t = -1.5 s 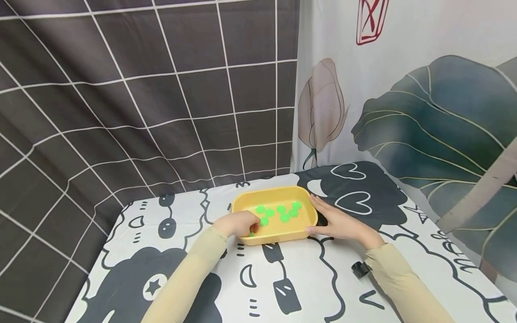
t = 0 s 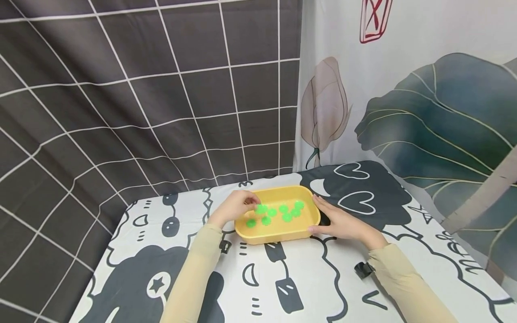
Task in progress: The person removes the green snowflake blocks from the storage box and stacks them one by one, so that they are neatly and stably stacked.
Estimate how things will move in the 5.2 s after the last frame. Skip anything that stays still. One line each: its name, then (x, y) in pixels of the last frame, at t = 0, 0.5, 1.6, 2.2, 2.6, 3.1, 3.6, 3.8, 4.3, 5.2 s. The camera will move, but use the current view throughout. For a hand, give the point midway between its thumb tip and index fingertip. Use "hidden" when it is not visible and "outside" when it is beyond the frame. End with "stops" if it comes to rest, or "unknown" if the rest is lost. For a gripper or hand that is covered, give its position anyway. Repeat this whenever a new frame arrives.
green snowflake block: (260, 208) (238, 197) (188, 217) (191, 225) stops
left hand: (261, 206) (237, 194) (185, 217) (187, 225) (188, 226) (188, 225) (188, 225) (188, 221) (197, 207) (267, 178)

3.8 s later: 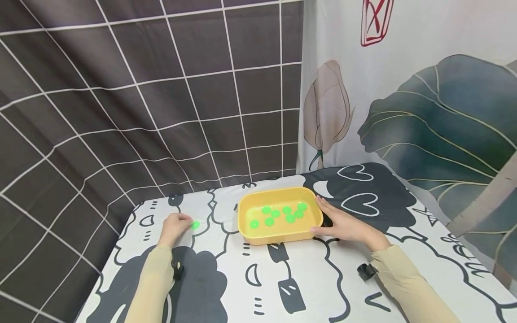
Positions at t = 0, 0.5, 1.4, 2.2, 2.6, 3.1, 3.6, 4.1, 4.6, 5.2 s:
left hand: (193, 221) (201, 207) (270, 179) (303, 199) (307, 201) (311, 210) (311, 214) stops

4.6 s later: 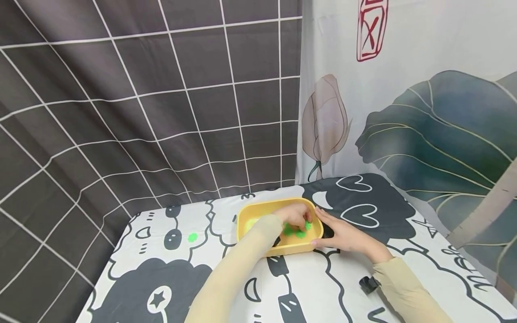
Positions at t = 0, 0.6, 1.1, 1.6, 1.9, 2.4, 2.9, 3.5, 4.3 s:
green snowflake block: (308, 225) (308, 225) (306, 225) (305, 218) (296, 208) (268, 195) (239, 190) (200, 196) (191, 222)
left hand: (310, 228) (311, 227) (308, 224) (306, 214) (297, 205) (270, 192) (239, 187) (200, 193) (190, 220)

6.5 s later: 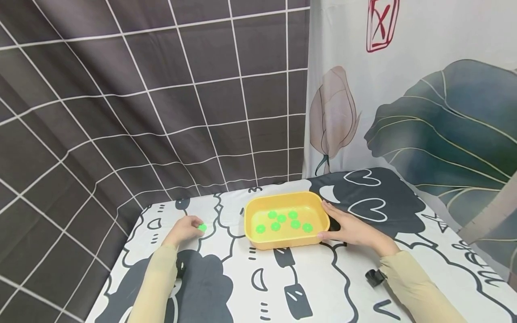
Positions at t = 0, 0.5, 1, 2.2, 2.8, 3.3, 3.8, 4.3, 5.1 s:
left hand: (205, 230) (205, 229) (205, 216) (274, 187) (298, 197) (306, 209) (312, 223) stops

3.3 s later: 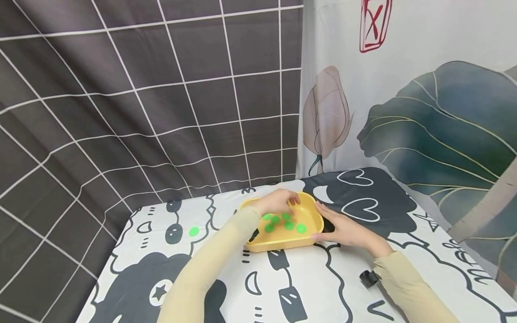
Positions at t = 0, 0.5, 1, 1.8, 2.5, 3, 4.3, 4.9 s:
green snowflake block: (301, 229) (301, 229) (301, 229) (303, 224) (300, 213) (286, 202) (203, 197) (188, 210)
left hand: (300, 210) (306, 225) (308, 231) (307, 227) (303, 213) (290, 201) (203, 195) (187, 206)

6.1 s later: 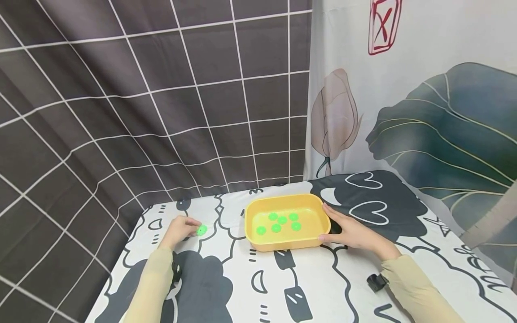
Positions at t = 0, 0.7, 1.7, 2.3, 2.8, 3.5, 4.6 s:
left hand: (201, 228) (203, 228) (206, 233) (206, 233) (202, 224) (231, 197) (295, 200)

